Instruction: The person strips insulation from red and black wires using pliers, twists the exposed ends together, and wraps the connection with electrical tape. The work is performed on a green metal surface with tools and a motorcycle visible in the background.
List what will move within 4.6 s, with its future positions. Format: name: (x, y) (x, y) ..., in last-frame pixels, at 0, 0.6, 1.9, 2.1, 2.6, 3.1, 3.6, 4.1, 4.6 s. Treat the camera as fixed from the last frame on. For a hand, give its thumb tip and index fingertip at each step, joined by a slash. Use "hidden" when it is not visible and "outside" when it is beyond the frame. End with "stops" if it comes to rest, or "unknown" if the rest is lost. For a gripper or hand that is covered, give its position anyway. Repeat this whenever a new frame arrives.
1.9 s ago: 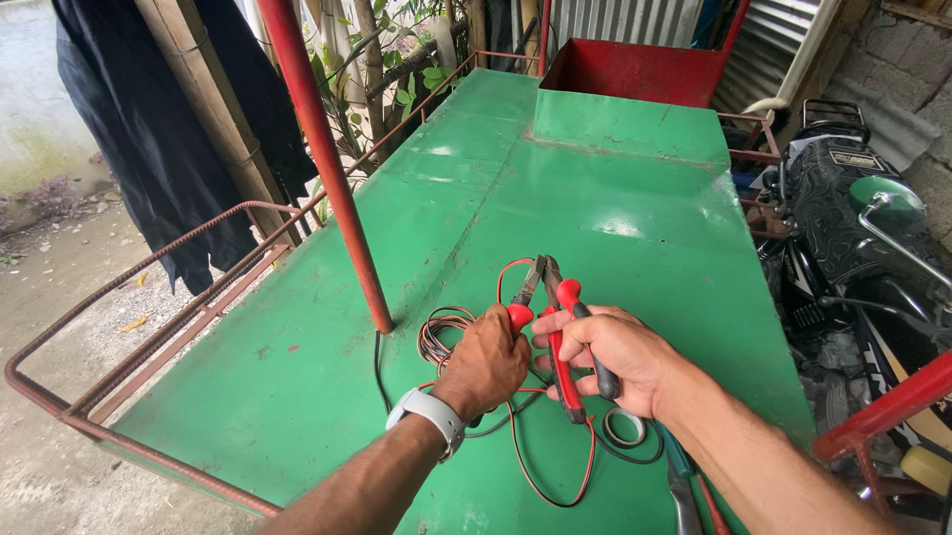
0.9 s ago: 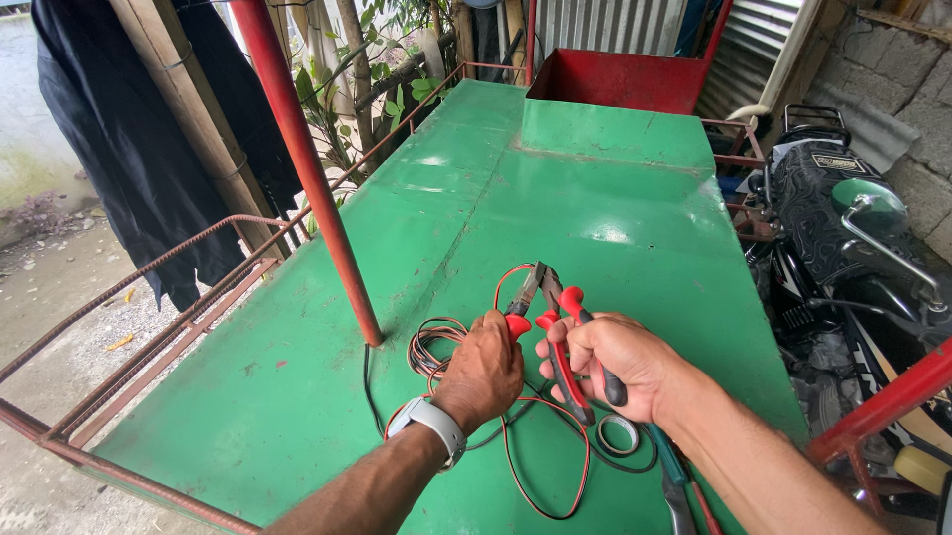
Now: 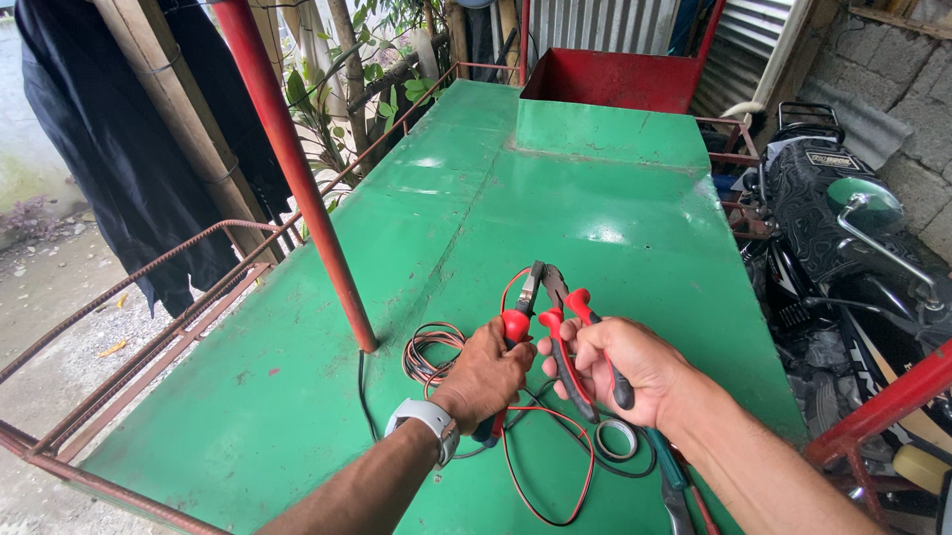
combination pliers with red and blue handles: (513, 330) (521, 345) (519, 366) (521, 367) (530, 383) (534, 400) (537, 499) outside outside
diagonal cutters with red and black handles: (573, 331) (580, 339) (693, 399) (693, 399) (706, 401) stops
loose red and black wire with white socket: (528, 419) (547, 420) (554, 421) (557, 418) (569, 426) (567, 426) (514, 414) stops
left hand: (529, 351)/(521, 348) (538, 350)/(544, 348) (528, 360)/(536, 370) (531, 366)/(538, 377) (544, 380)/(549, 391) (549, 389)/(559, 410) outside/(543, 530) outside (509, 499)/(513, 492)
right hand: (581, 361)/(565, 332) (584, 362)/(561, 344) (682, 417)/(698, 414) (679, 423)/(692, 423) (579, 340)/(578, 331) (580, 340)/(579, 347) (602, 325)/(602, 330) (599, 325)/(596, 333) (597, 327)/(595, 335)

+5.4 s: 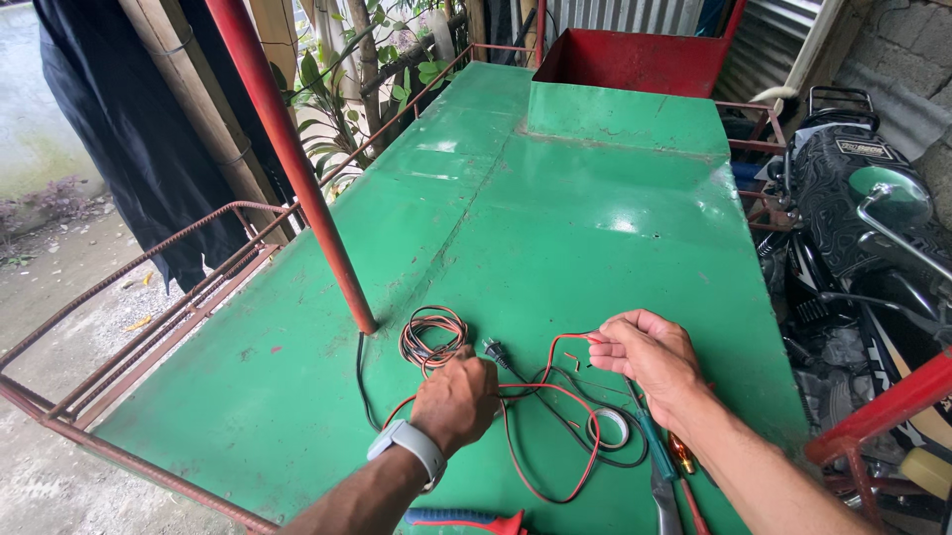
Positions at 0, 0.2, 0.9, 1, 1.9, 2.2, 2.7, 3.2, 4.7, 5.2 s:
loose red and black wire with white socket: (524, 389) (537, 385) (571, 408) (575, 409) (559, 402) (500, 431) (488, 410) (491, 430) stops
black power cord with plug: (547, 379) (547, 379) (547, 379) (547, 379) (547, 379) (547, 379) (547, 379) (534, 351) (527, 334) (530, 310)
left hand: (498, 395)/(486, 372) (515, 380)/(503, 377) (565, 358)/(538, 356) (567, 353)/(542, 351) (557, 334)/(545, 370) (532, 396)/(512, 409) (500, 362)/(499, 366) (510, 412)/(504, 378) (534, 387)/(531, 382) (531, 293)/(533, 299)
right hand: (608, 322)/(604, 331) (609, 325)/(601, 331) (598, 337)/(586, 343) (595, 334)/(583, 341) (614, 349)/(599, 346) (605, 398)/(599, 384) (588, 425)/(588, 399) (577, 401)/(580, 400) (585, 326)/(569, 338) (564, 361)/(552, 370)

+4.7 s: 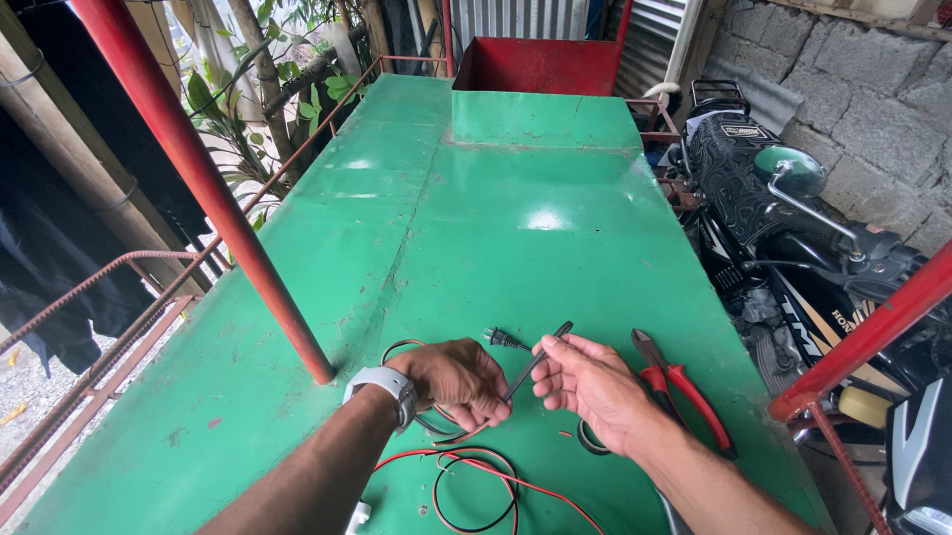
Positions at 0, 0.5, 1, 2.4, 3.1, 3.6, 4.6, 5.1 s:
black power cord with plug: (522, 377) (514, 346) (510, 353) (527, 383) stops
left hand: (510, 414)/(505, 407) (488, 313)/(491, 318) (481, 324)/(429, 289) (551, 346)/(541, 347) (545, 344)/(541, 340) (550, 343)/(546, 339) (554, 345)/(551, 337) (555, 350)/(552, 343)
right hand: (549, 339)/(534, 354) (536, 379)/(522, 389) (551, 368)/(552, 378) (561, 332)/(554, 337) (560, 336)/(552, 338) (558, 333)/(552, 339) (564, 334)/(560, 342) (565, 338)/(562, 344)

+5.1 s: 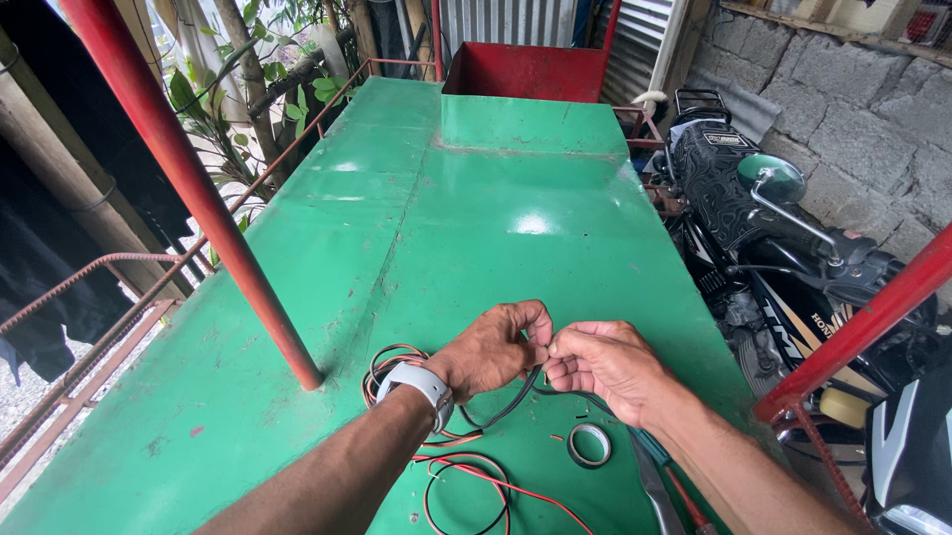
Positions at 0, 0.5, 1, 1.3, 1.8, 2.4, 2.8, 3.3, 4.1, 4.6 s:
black power cord with plug: (524, 391) (521, 390) (521, 390) (527, 391) (534, 387) (538, 393) (542, 395) (538, 391) (539, 380) (539, 365)
left hand: (546, 357)/(543, 350) (551, 348)/(547, 342) (540, 348)/(544, 339) (543, 334)/(543, 330) (530, 309)/(529, 311) (543, 314)/(538, 321) (535, 318)/(536, 324) (539, 307)/(538, 315) (524, 320)/(536, 324) (507, 310)/(517, 315)
right hand: (556, 345)/(552, 351) (558, 342)/(553, 348) (559, 338)/(555, 346) (560, 327)/(554, 334) (570, 310)/(564, 314) (553, 326)/(551, 323) (549, 330)/(547, 320) (555, 317)/(559, 318) (587, 317)/(585, 318) (583, 309)/(576, 314)

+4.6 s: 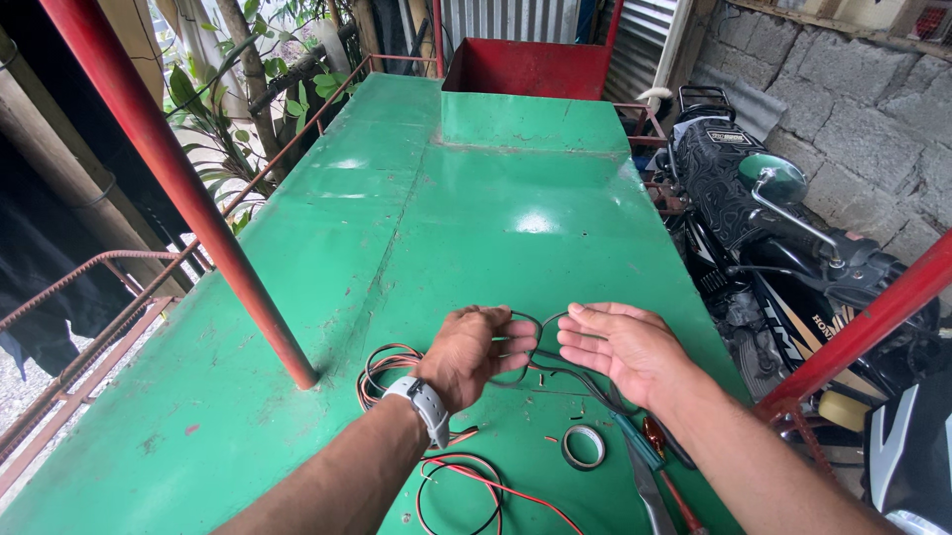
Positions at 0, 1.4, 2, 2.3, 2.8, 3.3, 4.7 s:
loose red and black wire with white socket: (463, 477) (463, 477) (463, 477) (463, 477) (486, 496) (517, 424) (494, 401)
black power cord with plug: (535, 364) (520, 391) (506, 372) (506, 372) (507, 372) (520, 360) (513, 352)
left hand: (503, 309)/(513, 313) (526, 354)/(529, 354) (523, 448)/(519, 450) (497, 493)/(519, 503) (497, 522)/(516, 531) (508, 431)/(535, 417) outside
right hand: (580, 308)/(573, 312) (542, 387)/(545, 388) (550, 373)/(552, 379) (549, 371)/(552, 379) (550, 372)/(551, 382) (559, 368)/(562, 375) (575, 373)/(572, 376)

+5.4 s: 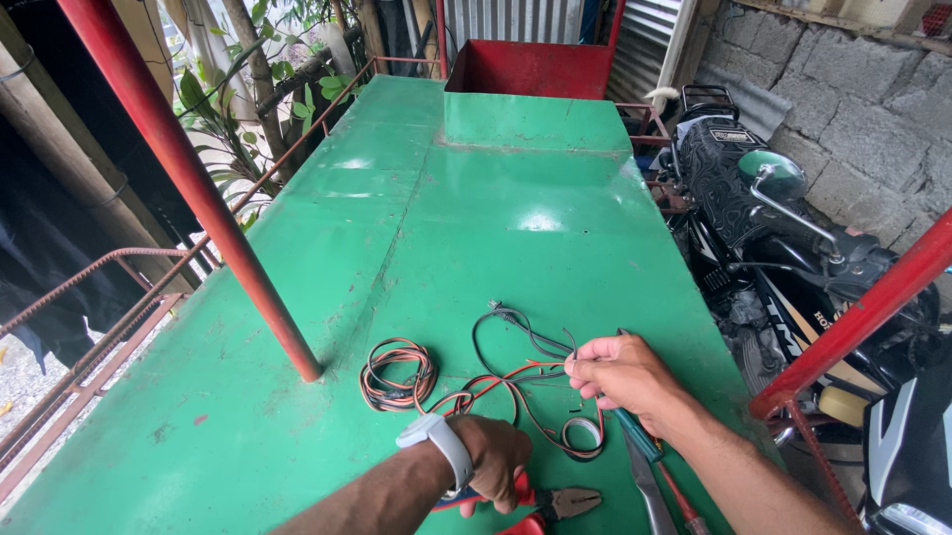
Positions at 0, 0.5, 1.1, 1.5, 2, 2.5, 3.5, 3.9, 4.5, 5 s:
combination pliers with red and blue handles: (518, 508) (515, 493) (513, 498) (509, 493) (516, 496) (515, 496) (524, 421) (535, 436) (555, 427) (573, 416)
left hand: (504, 510)/(488, 500) (503, 485)/(502, 470) (500, 489)/(502, 467) (513, 482)/(500, 467) outside/(505, 486) (492, 532)/(501, 493) (541, 432)/(528, 417) (558, 440)/(546, 429) (576, 414)/(575, 430) (598, 408)/(597, 426)
right hand: (570, 368)/(568, 371) (567, 369)/(567, 374) (565, 391)/(566, 396) (566, 400)/(564, 402) (567, 393)/(566, 395) (570, 393)/(566, 391) (579, 361)/(578, 357) (590, 354)/(586, 336) (595, 344)/(591, 329) (612, 343)/(602, 338)

